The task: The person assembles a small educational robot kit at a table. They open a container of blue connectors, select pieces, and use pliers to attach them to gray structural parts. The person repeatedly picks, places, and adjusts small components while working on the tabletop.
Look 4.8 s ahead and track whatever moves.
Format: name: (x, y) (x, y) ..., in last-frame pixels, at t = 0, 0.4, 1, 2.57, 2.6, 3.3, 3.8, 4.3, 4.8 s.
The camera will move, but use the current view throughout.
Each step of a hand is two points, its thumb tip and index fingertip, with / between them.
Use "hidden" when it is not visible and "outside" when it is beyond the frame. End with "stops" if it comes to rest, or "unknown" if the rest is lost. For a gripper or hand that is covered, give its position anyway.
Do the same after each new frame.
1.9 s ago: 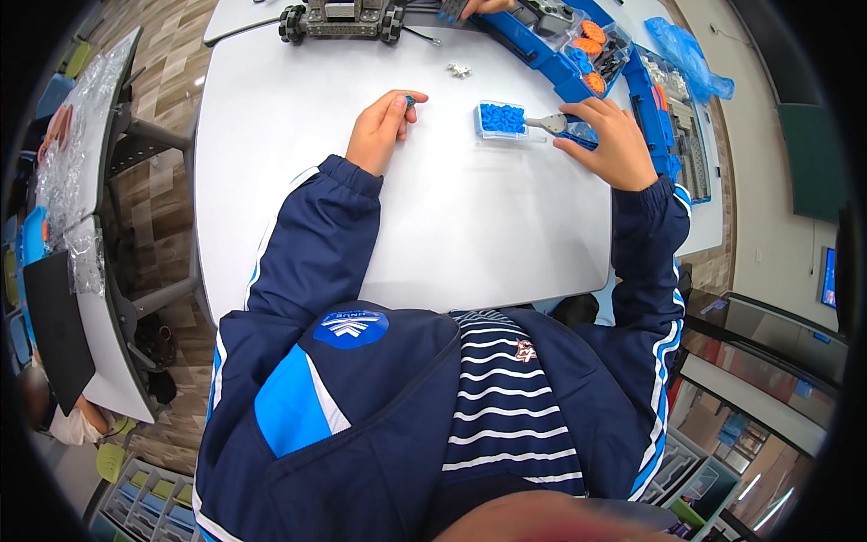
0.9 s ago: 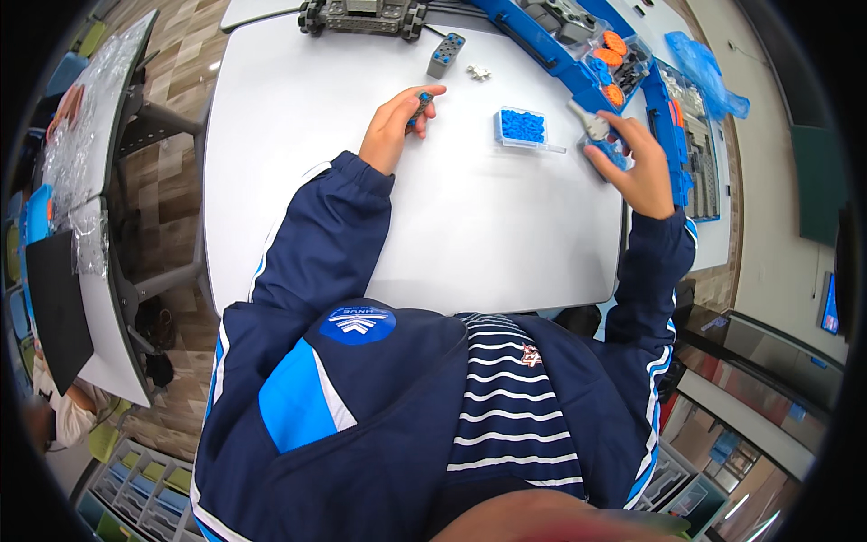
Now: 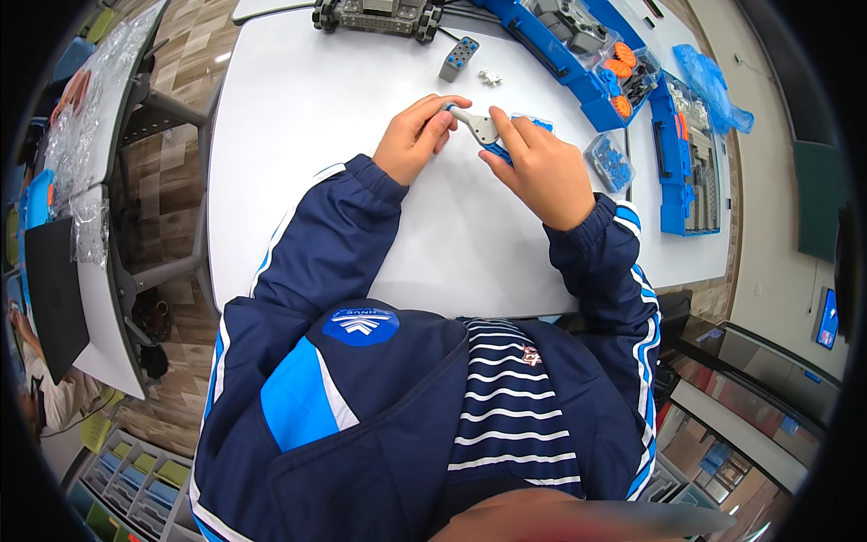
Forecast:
gray pliers with blue handles: (485, 131) (574, 139) (574, 153) (572, 157) (570, 158) (564, 127) (551, 128) (547, 136) (549, 143)
small gray rectangular perforated plate: (444, 111) (398, 90) (408, 94) (517, 128) (517, 128) (522, 79) (535, 84) (537, 94) (537, 97)
left hand: (447, 115)/(466, 108) (393, 79)/(423, 76) (402, 87)/(428, 87) (535, 140)/(542, 131) (537, 143)/(544, 134) (520, 46)/(539, 70) (550, 82)/(547, 97) (560, 96)/(539, 105) (558, 94)/(544, 105)
right hand: (486, 154)/(495, 110) (567, 162)/(579, 128) (574, 173)/(577, 141) (571, 180)/(574, 139) (570, 180)/(573, 138) (562, 150)/(571, 104) (546, 149)/(560, 106) (545, 160)/(555, 124) (548, 167)/(555, 126)

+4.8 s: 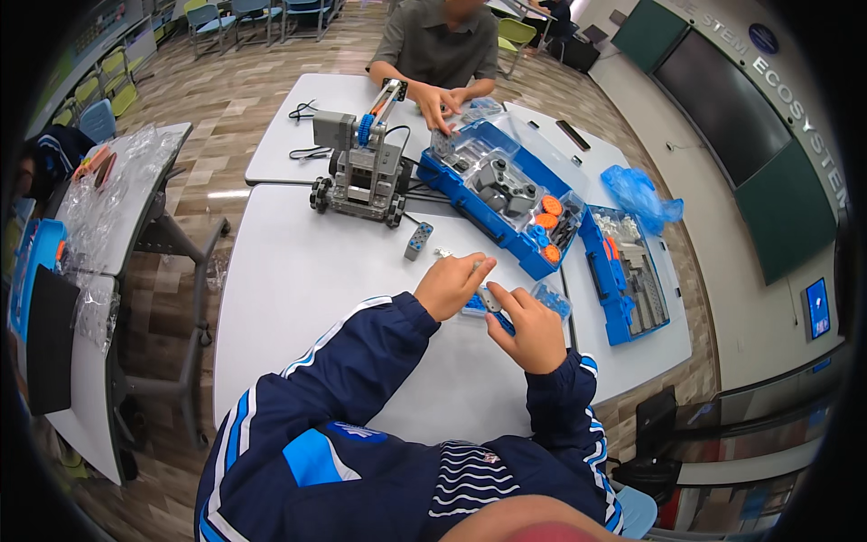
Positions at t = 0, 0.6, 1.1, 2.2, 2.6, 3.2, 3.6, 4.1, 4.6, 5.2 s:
gray pliers with blue handles: (489, 301) (485, 308) (479, 309) (509, 315) (516, 330) (473, 325) (487, 319) (482, 325) (480, 329) (505, 320)
small gray rectangular perforated plate: (478, 266) (479, 270) hidden (468, 267) (468, 283) hidden hidden hidden hidden (444, 248)
left hand: (493, 261)/(485, 271) (495, 266)/(485, 281) (491, 264)/(477, 282) (489, 282)/(489, 286) (477, 299)/(475, 292) (499, 257)/(485, 288) (501, 256)/(484, 289) (497, 268)/(483, 298) (502, 280)/(485, 298) (458, 216)/(445, 251)
right hand: (491, 320)/(493, 286) (484, 323)/(486, 292) (474, 319)/(477, 290) (505, 322)/(507, 302) (508, 336)/(514, 318) (466, 330)/(472, 303) (474, 331)/(487, 305) (473, 336)/(481, 310) (469, 336)/(481, 317) (498, 329)/(503, 317)

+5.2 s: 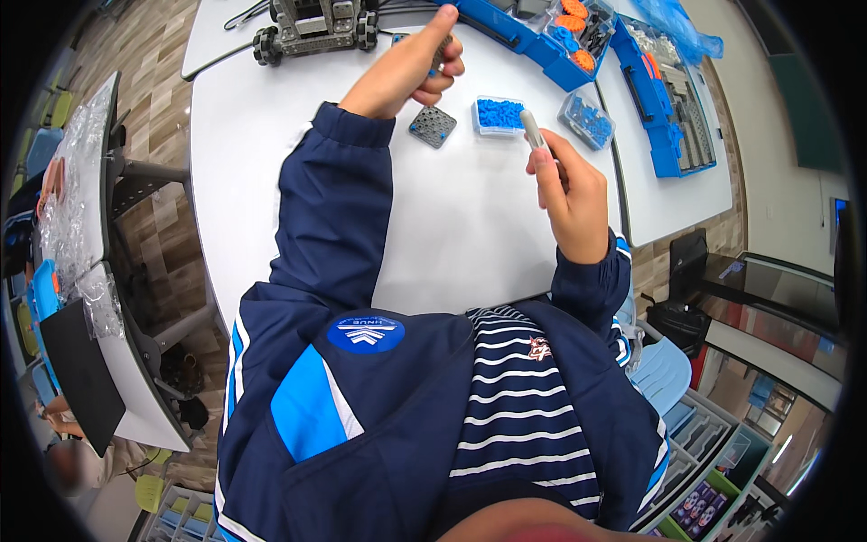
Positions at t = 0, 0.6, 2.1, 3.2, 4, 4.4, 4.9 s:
gray pliers with blue handles: (538, 141) (498, 131) (546, 131) (525, 142) (520, 129) (517, 125) (528, 132)
small gray rectangular perforated plate: (439, 57) (473, 92) (472, 72) hidden (495, 88) (514, 91) (520, 90)
left hand: (450, 15)/(440, 60) (494, 46)/(486, 88) (491, 34)/(484, 75) (538, 77)/(523, 114) (520, 48)/(520, 89) (523, 67)/(527, 97) (528, 70)/(534, 93)
right hand: (531, 154)/(535, 138) (488, 144)/(494, 118) (530, 136)/(539, 127) (493, 131)/(503, 117) (502, 131)/(513, 127) (498, 126)/(506, 122) (501, 121)/(507, 139)

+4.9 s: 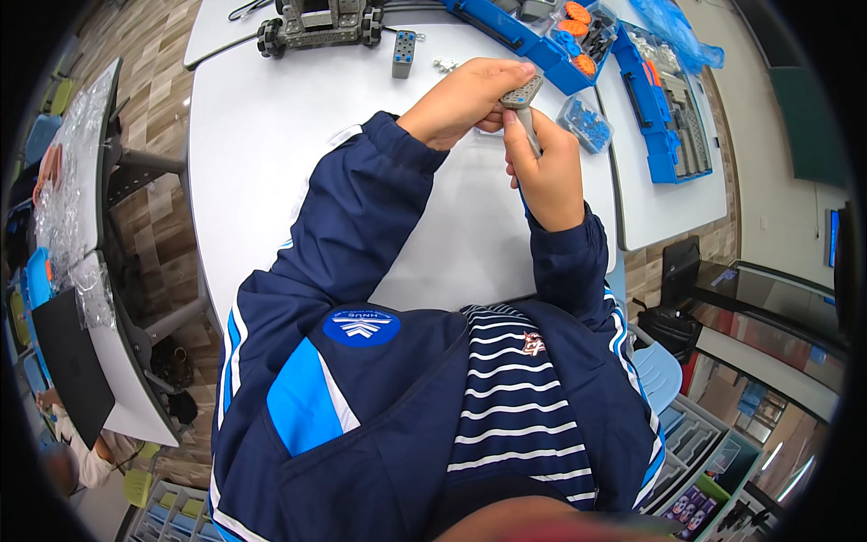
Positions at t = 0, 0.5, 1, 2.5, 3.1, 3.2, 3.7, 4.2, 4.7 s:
gray pliers with blue handles: (528, 133) (542, 151) (564, 148) (532, 192) (535, 192) (534, 191) (528, 193) (524, 195) (695, 285)
small gray rectangular perforated plate: (522, 91) (504, 30) (547, 77) (450, 188) (449, 186) (449, 187) (448, 188) (446, 187) (435, 190)
left hand: (531, 71)/(535, 94) (485, 16)/(491, 32) (546, 85)/(555, 74) (456, 184)/(464, 183) (457, 185)/(464, 184) (458, 185)/(464, 185) (461, 187)/(463, 188) (459, 187)/(461, 188) (448, 193)/(446, 187)
right hand: (502, 121)/(507, 139) (520, 138)/(517, 166) (565, 116)/(540, 133) (547, 178)/(530, 175) (550, 177)/(534, 174) (548, 175)/(533, 175) (539, 178)/(526, 178) (535, 180)/(523, 180) (689, 262)/(687, 263)

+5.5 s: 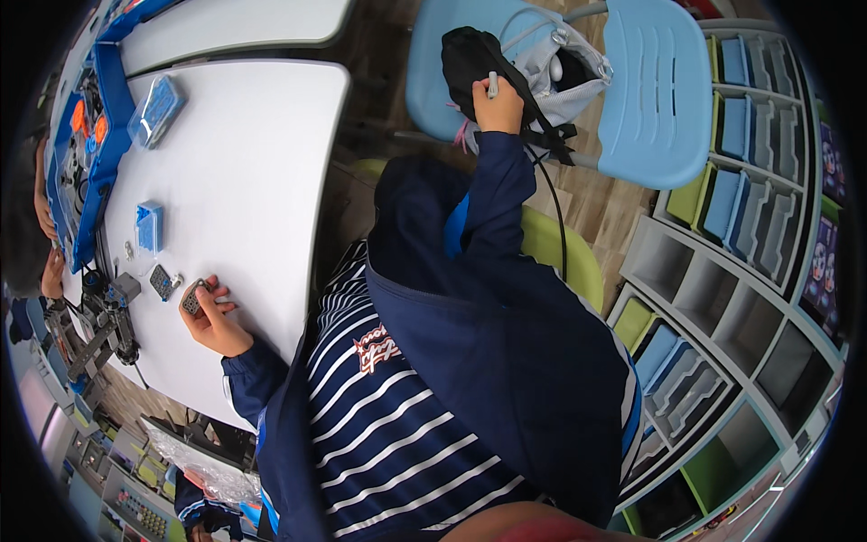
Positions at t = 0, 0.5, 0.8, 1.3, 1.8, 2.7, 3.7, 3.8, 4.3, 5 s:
gray pliers with blue handles: (492, 87) (497, 93) (500, 93) hidden hidden hidden outside outside (128, 175) (208, 233)
small gray rectangular perforated plate: (195, 298) (183, 299) (187, 297) (190, 295) (193, 273) (215, 183) (249, 179) (225, 247) (196, 297) (189, 253)
left hand: (198, 288)/(199, 282) (184, 289)/(180, 284) (187, 286)/(180, 284) (197, 276)/(178, 282) (202, 258)/(183, 262) (236, 170)/(199, 178) (255, 180)/(242, 172) (229, 252)/(223, 245) (193, 306)/(198, 289) (205, 292)/(205, 274)
right hand: (476, 84)/(483, 88) (480, 85)/(479, 91) (482, 83)/(479, 90) (325, 80)/(327, 88) (395, 15)/(400, 19) (392, 2)/(395, 8) outside outside (139, 202)/(136, 194) (204, 251)/(179, 246)

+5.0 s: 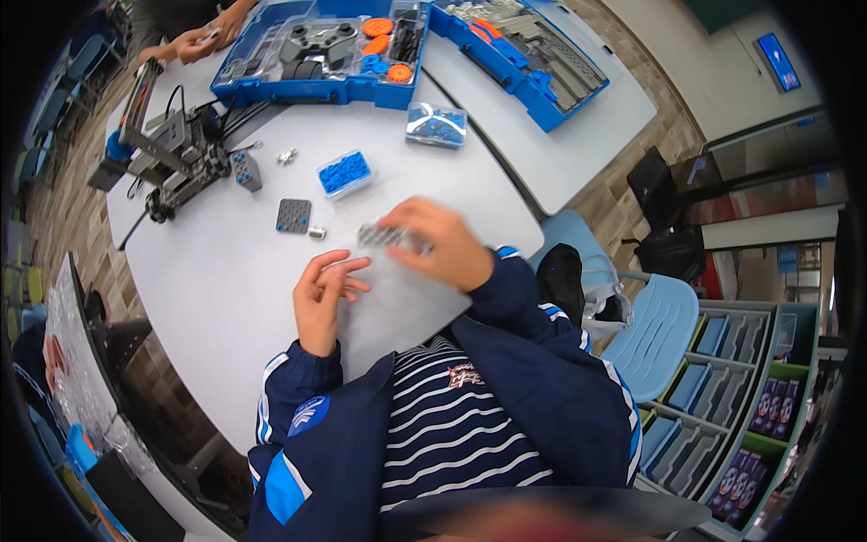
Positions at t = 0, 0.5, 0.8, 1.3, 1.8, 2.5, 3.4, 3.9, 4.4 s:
gray pliers with blue handles: (420, 244) (591, 110) (582, 105) (589, 104) (589, 99) (580, 101) (454, 197) (400, 243) (393, 222)
small gray rectangular perforated plate: (383, 236) (576, 106) hidden hidden hidden hidden hidden hidden hidden
gray square perforated plate with blue pins: (294, 215) (294, 215) (294, 215) (294, 215) (294, 215) (293, 214) (300, 209) (287, 214) (264, 238)
left hand: (339, 267)/(345, 254) (266, 260)/(265, 252) (264, 262)/(263, 253) (260, 258)/(252, 240) (289, 242)/(276, 202) (284, 235)/(276, 202) (304, 226)/(293, 197) (305, 223)/(284, 191) (280, 232)/(270, 229)
right hand: (393, 247)/(386, 224) (571, 107)/(580, 99) (561, 103)/(569, 96) (574, 96)/(572, 96) (574, 96)/(577, 89) (564, 101)/(567, 91) (462, 159)/(439, 167) (375, 242)/(374, 242) (385, 198)/(385, 209)

